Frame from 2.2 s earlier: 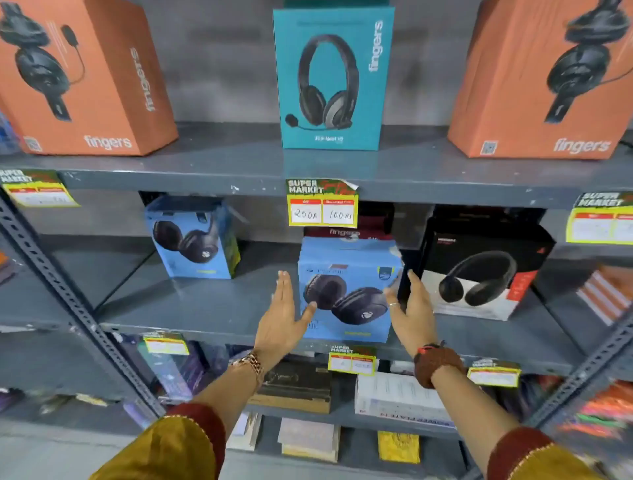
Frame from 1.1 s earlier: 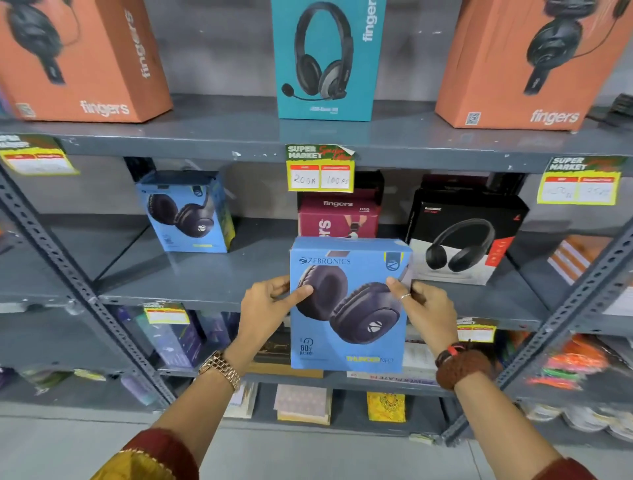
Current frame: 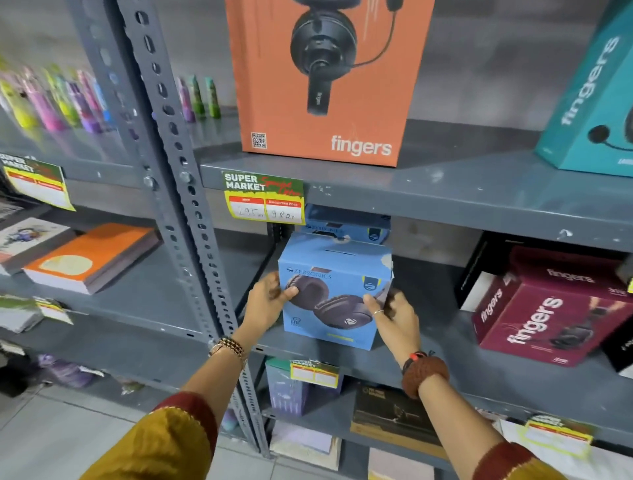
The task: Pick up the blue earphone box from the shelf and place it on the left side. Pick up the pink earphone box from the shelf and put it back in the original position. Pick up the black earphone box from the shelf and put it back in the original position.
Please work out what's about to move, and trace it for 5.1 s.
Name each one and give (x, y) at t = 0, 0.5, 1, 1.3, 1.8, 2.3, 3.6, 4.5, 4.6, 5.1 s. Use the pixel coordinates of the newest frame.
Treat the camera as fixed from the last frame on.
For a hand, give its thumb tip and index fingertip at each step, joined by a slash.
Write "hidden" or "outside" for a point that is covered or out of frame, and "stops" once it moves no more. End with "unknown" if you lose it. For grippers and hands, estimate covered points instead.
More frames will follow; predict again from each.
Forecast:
pink Fingers headset box: (549, 310) (549, 310) (549, 310) (564, 321) (580, 358) (547, 385) (438, 310) stops
black and white headphone box: (622, 348) (622, 348) (622, 348) (622, 348) (622, 348) (622, 348) (622, 348) (606, 321) (613, 325) outside
left hand: (295, 290)/(293, 277) (314, 337)/(296, 321) (475, 353)/(461, 336) (523, 323)/(499, 299) (529, 337)/(524, 314) (491, 355)/(487, 333) (526, 376)/(504, 350) outside outside outside
right hand: (366, 295)/(376, 291) (448, 340)/(454, 325) (616, 363)/(614, 351) (622, 331)/(617, 318) outside (632, 384)/(614, 356) (632, 398)/(626, 372) outside outside outside

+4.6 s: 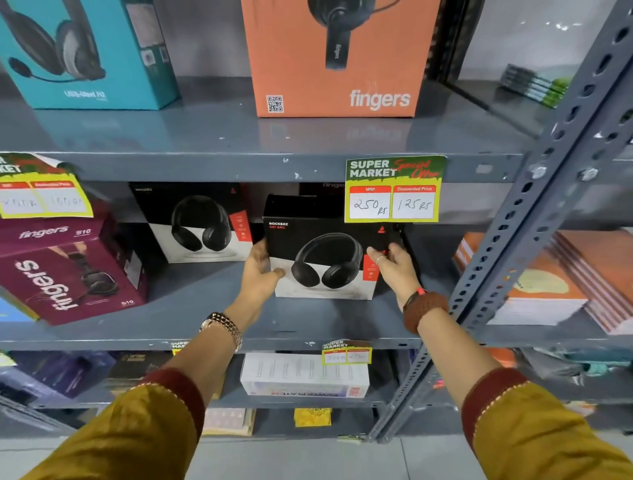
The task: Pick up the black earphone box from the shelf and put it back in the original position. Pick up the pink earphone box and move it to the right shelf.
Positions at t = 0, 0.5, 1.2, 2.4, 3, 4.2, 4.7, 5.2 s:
pink Fingers headset box: (69, 269) (69, 269) (69, 269) (86, 263) (55, 324) (340, 261) (344, 261) (360, 262)
black and white headphone box: (324, 250) (318, 300) (187, 268) (181, 262) stops
left hand: (284, 273)/(272, 240) (258, 315)/(250, 270) (124, 292)/(120, 258) outside outside (282, 250)/(299, 241) (281, 251)/(295, 245) (134, 277)/(144, 273)
right hand: (369, 250)/(372, 246) (373, 309)/(365, 285) (226, 281)/(248, 246) (30, 266)/(102, 238) (57, 313)/(75, 297) (419, 337)/(419, 325) (415, 349)/(410, 335) (316, 258)/(313, 239)

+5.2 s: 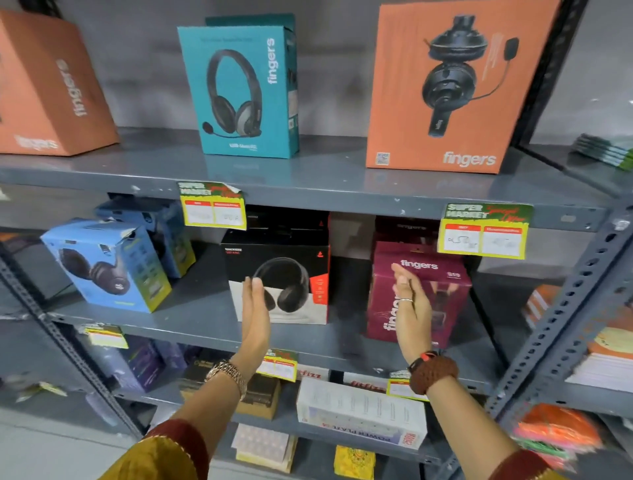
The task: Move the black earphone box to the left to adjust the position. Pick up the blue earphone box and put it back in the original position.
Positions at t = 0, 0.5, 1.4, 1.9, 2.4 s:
blue Zebronics headphone box: (107, 265) (107, 265) (107, 265) (107, 265) (121, 264)
left hand: (257, 280)/(255, 280) (206, 259)/(222, 266) (173, 290)/(188, 295) (59, 273)/(89, 276) (22, 247)/(63, 248)
right hand: (407, 281)/(402, 266) (307, 330)/(320, 324) (293, 305)/(299, 312) (173, 274)/(183, 279) (125, 260)/(143, 260)

